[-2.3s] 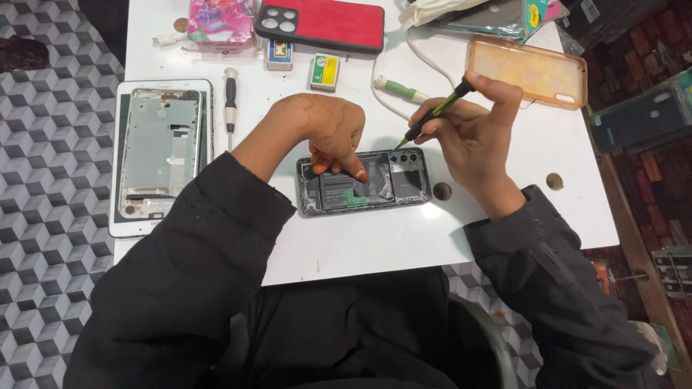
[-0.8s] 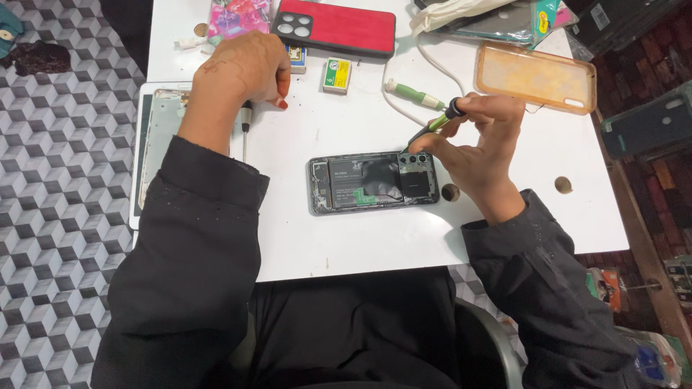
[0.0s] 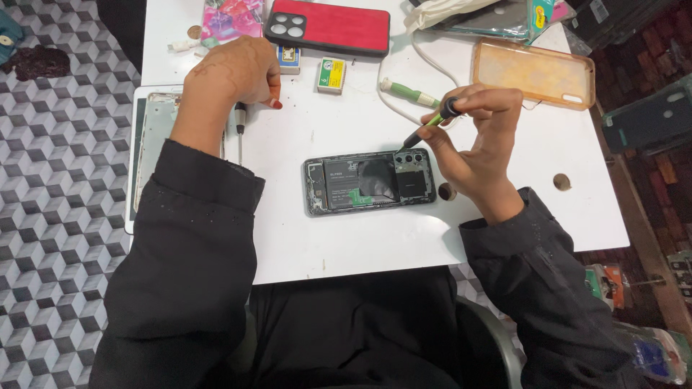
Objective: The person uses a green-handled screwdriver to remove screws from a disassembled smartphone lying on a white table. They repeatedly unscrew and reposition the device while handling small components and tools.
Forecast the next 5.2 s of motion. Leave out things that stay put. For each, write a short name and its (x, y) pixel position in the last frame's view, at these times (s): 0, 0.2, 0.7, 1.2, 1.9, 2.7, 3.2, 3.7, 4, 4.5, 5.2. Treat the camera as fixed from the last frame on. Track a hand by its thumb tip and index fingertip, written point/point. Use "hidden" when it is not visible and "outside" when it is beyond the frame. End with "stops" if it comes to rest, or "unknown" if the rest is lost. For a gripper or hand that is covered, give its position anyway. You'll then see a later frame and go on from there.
black and green screwdriver: (428, 125) (424, 122) (420, 117) (425, 113) (424, 119) (442, 112) (440, 137) (445, 172) (440, 174) (448, 164) (485, 117)
left hand: (269, 107)/(268, 95) (272, 107)/(266, 97) (263, 94)/(267, 85) (273, 108)/(270, 95) (274, 105)/(269, 97) (386, 133)/(382, 141) (382, 156)/(386, 152) (396, 158)/(403, 149) (399, 156)/(403, 145) (399, 147)/(413, 127) (385, 223)/(414, 158)
right hand: (417, 120)/(461, 97) (420, 129)/(459, 101) (418, 125)/(445, 85) (418, 117)/(452, 79) (418, 124)/(451, 89) (439, 119)/(477, 86) (406, 156)/(422, 129) (407, 158)/(410, 146) (419, 151)/(412, 141) (433, 127)/(431, 118) (447, 96)/(456, 97)

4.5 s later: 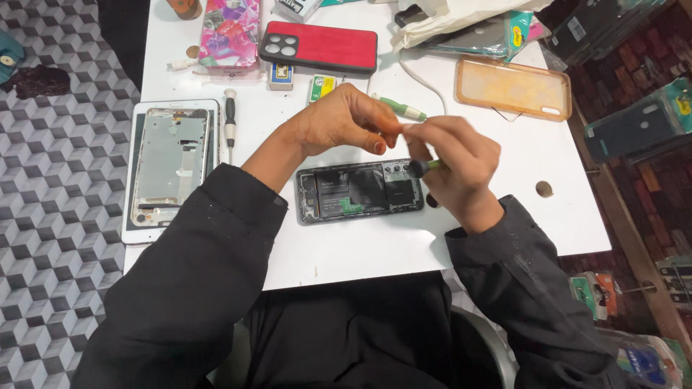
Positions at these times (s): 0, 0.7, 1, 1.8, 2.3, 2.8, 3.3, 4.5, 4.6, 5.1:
black and green screwdriver: (429, 166) (463, 124) (459, 126) (453, 131) (413, 148) (423, 161) (423, 162) (452, 111) (453, 110) (464, 105)
black smartphone with exposed internals: (360, 191) (356, 189) (357, 188) (353, 173) (353, 169) (354, 170) (354, 170) (357, 171) stops
left hand: (386, 153)/(398, 134) (375, 225)/(401, 164) (378, 230)/(396, 166) (375, 207)/(392, 144) (362, 203)/(374, 132) (363, 203)/(373, 136) (364, 204)/(373, 136) (365, 206)/(408, 135) (364, 207)/(412, 144) (372, 205)/(412, 170)
right hand: (415, 133)/(411, 124) (427, 105)/(435, 105) (420, 109)/(429, 112) (418, 112)/(422, 110) (401, 158)/(398, 143) (419, 171)/(406, 159) (422, 171)/(408, 161) (447, 109)/(478, 71) (447, 108)/(481, 71) (457, 97)/(492, 61)

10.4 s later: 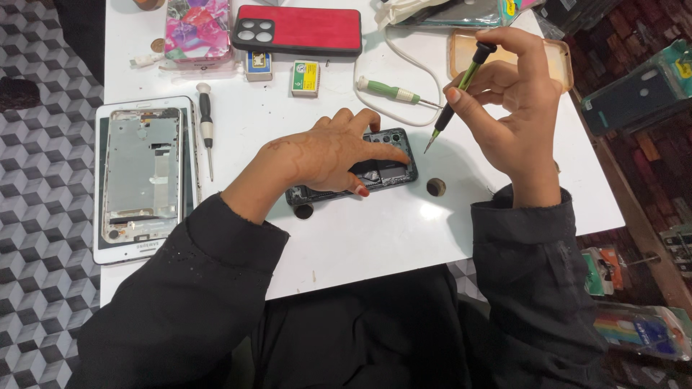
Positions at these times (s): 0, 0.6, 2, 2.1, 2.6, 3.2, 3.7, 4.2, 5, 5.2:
black and green screwdriver: (456, 95) (449, 107) (443, 131) (443, 130) (437, 129) (439, 128) (434, 126) (430, 121) stops
left hand: (368, 198)/(411, 161) (368, 201)/(405, 150) (367, 201)/(408, 149) (368, 201)/(407, 149) (368, 201)/(406, 148) (359, 178)/(385, 129) (247, 89)/(245, 77) (255, 87)/(262, 76) (241, 92)/(253, 84) (242, 94)/(259, 86)
right hand: (448, 86)/(482, 46) (443, 107)/(483, 66) (446, 126)/(470, 103) (450, 130)/(474, 105) (451, 132)/(468, 105) (451, 115)/(467, 98) (448, 105)/(465, 90) (446, 111)/(463, 94) stops

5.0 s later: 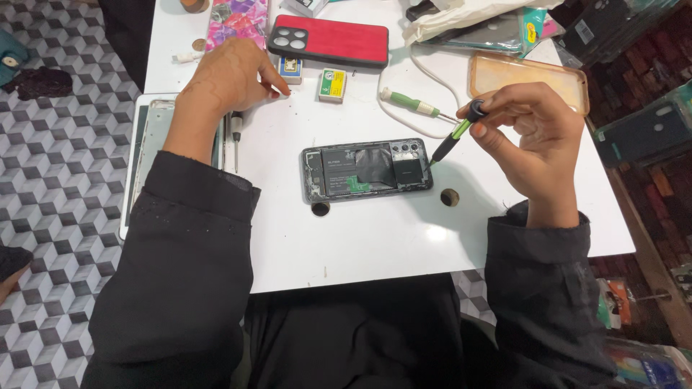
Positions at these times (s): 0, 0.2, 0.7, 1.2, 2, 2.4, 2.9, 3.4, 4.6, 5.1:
left hand: (274, 97)/(286, 91) (275, 99)/(291, 92) (273, 92)/(290, 87) (279, 93)/(286, 93) (254, 65)/(255, 64) (277, 87)/(291, 88) (270, 104)/(277, 98) (292, 119)/(291, 107) (306, 85)/(284, 98) (297, 114)/(288, 121)
right hand: (472, 125)/(490, 110) (471, 124)/(489, 109) (471, 126)/(491, 110) (473, 125)/(491, 109) (476, 124)/(493, 109) (476, 125)/(495, 110) (477, 125)/(494, 110) (476, 125)/(495, 109) (477, 134)/(502, 117) (477, 135)/(504, 117)

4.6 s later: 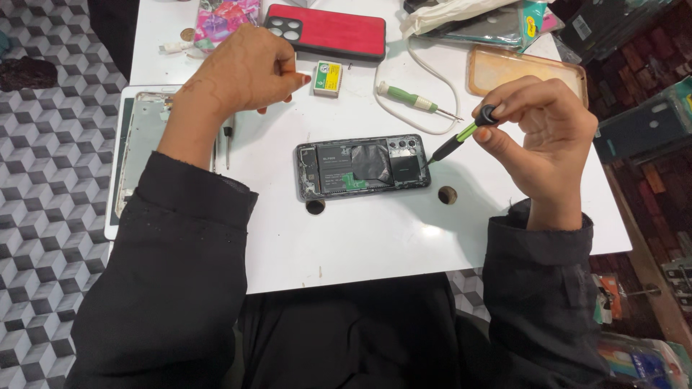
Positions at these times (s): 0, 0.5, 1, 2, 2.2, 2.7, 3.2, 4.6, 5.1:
black and green screwdriver: (460, 136) (461, 137) (460, 136) (465, 134) (465, 133) (469, 117) (479, 108) (437, 132) (434, 154)
left hand: (302, 76)/(279, 90) (292, 106)/(283, 114) (326, 68)/(307, 87) (407, 186)/(398, 175) (408, 188)/(394, 177) (397, 183)/(418, 180) (407, 184)/(423, 181) (400, 142)/(398, 131) (399, 142)/(397, 130)
right hand: (477, 129)/(504, 112) (478, 130)/(505, 112) (477, 127)/(506, 108) (475, 120)/(505, 105) (483, 120)/(509, 108) (482, 114)/(515, 94) (470, 100)/(524, 72) (424, 130)/(422, 120) (423, 138)/(414, 134)

